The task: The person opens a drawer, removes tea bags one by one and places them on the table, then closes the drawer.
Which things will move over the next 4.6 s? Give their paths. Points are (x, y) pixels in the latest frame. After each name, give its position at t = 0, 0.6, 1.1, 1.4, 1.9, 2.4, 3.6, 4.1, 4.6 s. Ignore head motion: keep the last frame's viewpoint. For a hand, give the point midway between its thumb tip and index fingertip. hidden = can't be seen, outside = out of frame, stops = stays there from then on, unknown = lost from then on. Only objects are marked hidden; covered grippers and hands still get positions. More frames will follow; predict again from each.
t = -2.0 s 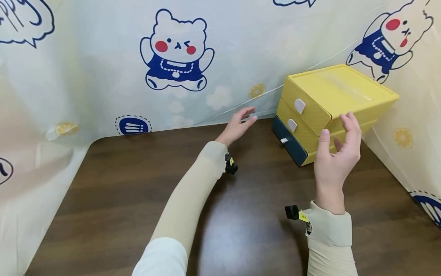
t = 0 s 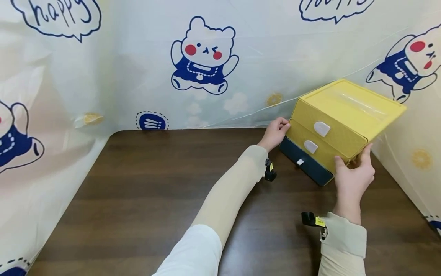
yellow and blue drawer cabinet: (338, 129) (321, 131) (296, 132) (282, 133) (255, 132) (238, 129) (234, 120) stops
yellow drawer with white handle: (327, 130) (315, 135) (294, 141) (281, 143) (255, 143) (239, 140) (236, 133) stops
left hand: (284, 125) (273, 128) (249, 137) (237, 141) (213, 146) (198, 147) (189, 118) (196, 119) (195, 117)
right hand: (349, 148) (329, 152) (307, 152) (294, 151) (271, 148) (256, 144) (269, 119) (238, 133) (233, 132)

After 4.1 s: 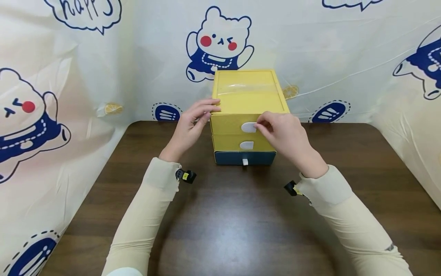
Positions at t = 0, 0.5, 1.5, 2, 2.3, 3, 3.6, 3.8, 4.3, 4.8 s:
yellow drawer with white handle: (249, 126) (248, 124) (251, 134) (252, 143) (252, 149) (253, 151) stops
right hand: (251, 126) (245, 126) (249, 149) (254, 170) (257, 180) (254, 185) (256, 192) (259, 185) (242, 124) (224, 120)

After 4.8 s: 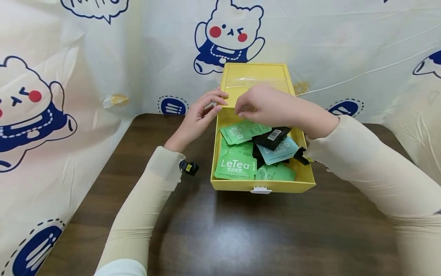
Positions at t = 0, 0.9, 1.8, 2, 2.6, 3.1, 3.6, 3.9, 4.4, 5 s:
green LeTea tea bag: (245, 132) (246, 143) (253, 138) (259, 127) (310, 106) (335, 114) (335, 136) (334, 147) (329, 158) (326, 163)
right hand: (232, 117) (231, 141) (230, 125) (235, 110) (292, 84) (318, 95) (322, 120) (323, 134) (320, 147) (325, 142)

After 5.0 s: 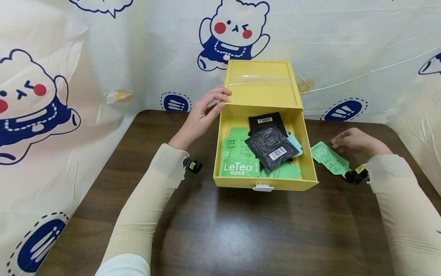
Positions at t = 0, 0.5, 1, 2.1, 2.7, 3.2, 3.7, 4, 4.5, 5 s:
black tea bag with barcode: (271, 148) (271, 148) (271, 148) (271, 148) (272, 154) (275, 154) (280, 142) (292, 125) (329, 104) (352, 115)
right hand: (328, 141) (319, 103) (296, 85) (245, 126) (253, 144) (255, 134) (258, 120) (272, 104) (319, 82) (344, 96)

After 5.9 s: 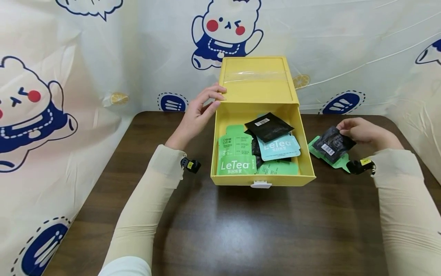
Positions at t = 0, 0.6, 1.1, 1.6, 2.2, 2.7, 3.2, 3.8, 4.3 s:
black tea bag with barcode: (334, 144) (327, 155) stops
right hand: (333, 132) (333, 137) (322, 106) (290, 75) (236, 97) (220, 128) (218, 133) (221, 134) (224, 133)

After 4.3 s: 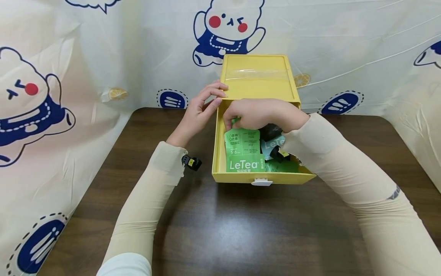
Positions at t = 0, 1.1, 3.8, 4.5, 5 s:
green LeTea tea bag: (243, 147) (274, 124) (325, 145) stops
right hand: (225, 131) (266, 92) unknown

